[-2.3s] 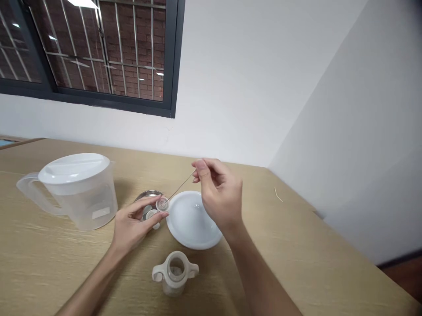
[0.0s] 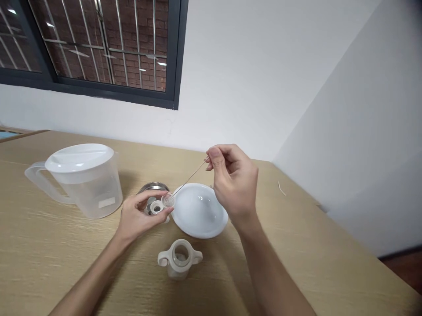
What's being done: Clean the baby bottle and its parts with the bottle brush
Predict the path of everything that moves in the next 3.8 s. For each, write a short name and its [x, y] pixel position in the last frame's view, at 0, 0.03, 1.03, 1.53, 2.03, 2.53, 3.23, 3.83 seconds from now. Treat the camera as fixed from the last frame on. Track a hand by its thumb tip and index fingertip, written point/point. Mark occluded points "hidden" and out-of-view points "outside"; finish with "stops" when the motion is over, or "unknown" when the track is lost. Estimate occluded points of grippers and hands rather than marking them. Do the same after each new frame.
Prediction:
thin wire straw brush: [189, 178] [189, 178] [168, 188] [167, 188] [176, 182] [194, 176] [180, 180] hidden
clear bottle nipple with weighted straw: [168, 201] [168, 201] [167, 197] [163, 195] [165, 199] [165, 200] [166, 198] [159, 195]
left hand: [170, 209]/[167, 194] [170, 209]/[167, 194] [170, 203]/[165, 189] [166, 201]/[161, 188] [169, 208]/[166, 195] [167, 209]/[164, 195] [169, 206]/[165, 191] [163, 200]/[159, 188]
right hand: [214, 150]/[207, 156] [213, 149]/[207, 156] [170, 175]/[164, 183] [167, 178]/[164, 185] [183, 166]/[178, 173] [220, 147]/[214, 154] [192, 159]/[188, 166] [161, 181]/[157, 187]

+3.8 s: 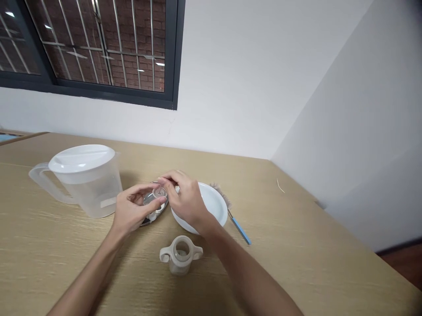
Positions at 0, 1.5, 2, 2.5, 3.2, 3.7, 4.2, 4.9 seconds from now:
thin wire straw brush: hidden [180, 180] [168, 183] [173, 182] [175, 179] [190, 174] [186, 177] [171, 185]
clear bottle nipple with weighted straw: [160, 193] [166, 197] [163, 194] [166, 197] [164, 198] [163, 198] [163, 199] [167, 199]
left hand: [164, 198]/[159, 187] [170, 204]/[165, 189] [166, 198]/[160, 186] [168, 205]/[165, 192] [164, 205]/[165, 192] [164, 205]/[166, 191] [164, 207]/[166, 193] [168, 205]/[167, 193]
right hand: [162, 179]/[158, 185] [196, 154]/[193, 160] [169, 172]/[167, 177] [176, 167]/[173, 173] [184, 162]/[180, 167] [221, 143]/[215, 150] [212, 146]/[207, 152] [177, 165]/[175, 170]

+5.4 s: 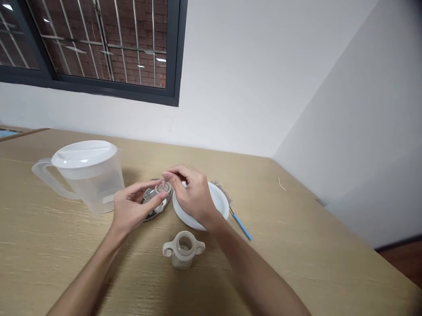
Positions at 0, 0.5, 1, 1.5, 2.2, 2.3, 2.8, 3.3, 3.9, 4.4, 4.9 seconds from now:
thin wire straw brush: [182, 176] [191, 171] [228, 158] [220, 157] [231, 153] [229, 153] [210, 185] [211, 201] [207, 203] stops
clear bottle nipple with weighted straw: [163, 188] [169, 197] [146, 188] [144, 187] [144, 187] [143, 187] [139, 190] stops
bottle brush with blue handle: [231, 210] [231, 210] [231, 210] [231, 210] [231, 210] [231, 210] [231, 210] [231, 210] [231, 210] [234, 208] [244, 193]
left hand: [165, 195]/[162, 183] [170, 204]/[171, 193] [149, 188]/[144, 182] [152, 184]/[148, 181] [152, 178]/[148, 187] [149, 179]/[143, 192] [147, 183]/[144, 195] [154, 188]/[158, 192] [162, 194]/[169, 207] [167, 280]/[183, 232] [160, 281]/[180, 228]
right hand: [167, 172]/[163, 178] [208, 146]/[203, 152] [270, 126]/[259, 135] [248, 131]/[238, 139] [254, 130]/[241, 137] [250, 133]/[238, 140] [224, 167]/[221, 173] [235, 190]/[231, 196] [243, 195]/[240, 191] [236, 217]/[242, 222] [247, 196]/[246, 201]

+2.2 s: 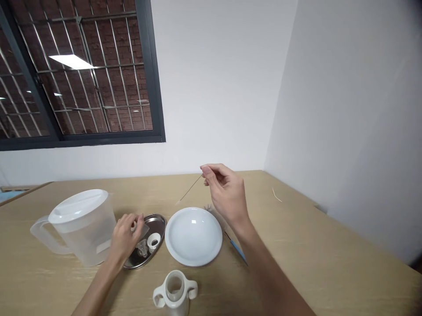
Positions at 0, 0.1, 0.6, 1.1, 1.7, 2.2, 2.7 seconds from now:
thin wire straw brush: [192, 187] [191, 186] [190, 215] [202, 229] [199, 233] stops
clear bottle nipple with weighted straw: [135, 226] [134, 227] [130, 231] stops
bottle brush with blue handle: [226, 234] [226, 234] [226, 234] [226, 234] [226, 234] [229, 234] [236, 215]
left hand: [143, 215]/[140, 226] [140, 218]/[135, 232] [138, 222]/[136, 236] [145, 226]/[149, 229] [151, 232]/[161, 245] outside/[175, 271] outside/[171, 267]
right hand: [204, 166]/[202, 171] [204, 168]/[202, 172] [200, 195]/[201, 200] [222, 214]/[223, 220] [232, 218]/[231, 214] [233, 244]/[240, 249] [238, 218]/[241, 223]

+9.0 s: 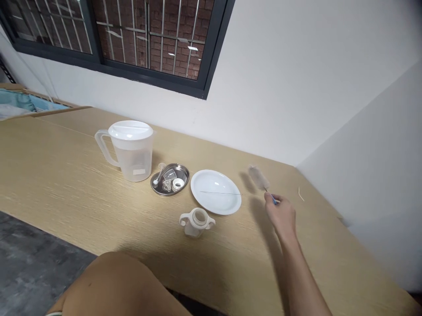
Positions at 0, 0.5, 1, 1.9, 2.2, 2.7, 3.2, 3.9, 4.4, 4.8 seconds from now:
baby bottle with white handles: [196, 223] [196, 223] [196, 223] [185, 182] [185, 166] [178, 172] [178, 177] [184, 178] [183, 181] [184, 183]
bottle brush with blue handle: [266, 190] [267, 190] [269, 190] [264, 173] [249, 179] [229, 186] [225, 192] [228, 198] [227, 202] [227, 202]
right hand: [266, 194]/[269, 197] [267, 193]/[268, 196] [268, 192]/[266, 196] [268, 187]/[265, 183] [256, 190]/[253, 186] [243, 194]/[237, 195] [238, 200]/[231, 197] [242, 201]/[249, 219] [242, 201]/[241, 218] [238, 204]/[242, 220]

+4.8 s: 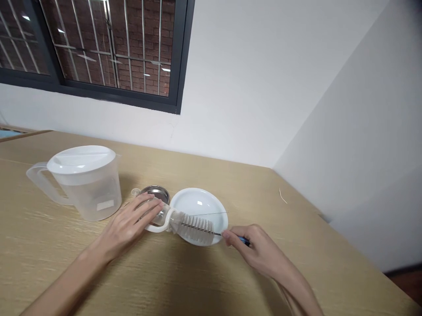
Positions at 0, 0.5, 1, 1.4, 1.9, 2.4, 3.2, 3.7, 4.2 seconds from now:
baby bottle with white handles: [158, 216] [152, 211] [163, 233] [170, 251] [162, 246] [161, 245] [141, 213] stops
bottle brush with blue handle: [211, 232] [207, 217] [227, 216] [213, 212] [216, 221] [225, 230] [197, 212] [194, 213] [193, 211]
left hand: [147, 218]/[164, 207] [151, 216]/[158, 199] [164, 253]/[170, 217] [172, 280]/[177, 225] [178, 268]/[179, 232] [177, 266]/[181, 232] [152, 223]/[158, 202] [150, 219]/[156, 199] [150, 219]/[156, 201]
right hand: [223, 233]/[231, 252] [232, 226]/[229, 219] [269, 202]/[265, 192] [245, 177]/[238, 172] [253, 197]/[250, 188] [269, 218]/[268, 209] [231, 219]/[230, 213] [226, 222]/[227, 213] [222, 222]/[224, 210]

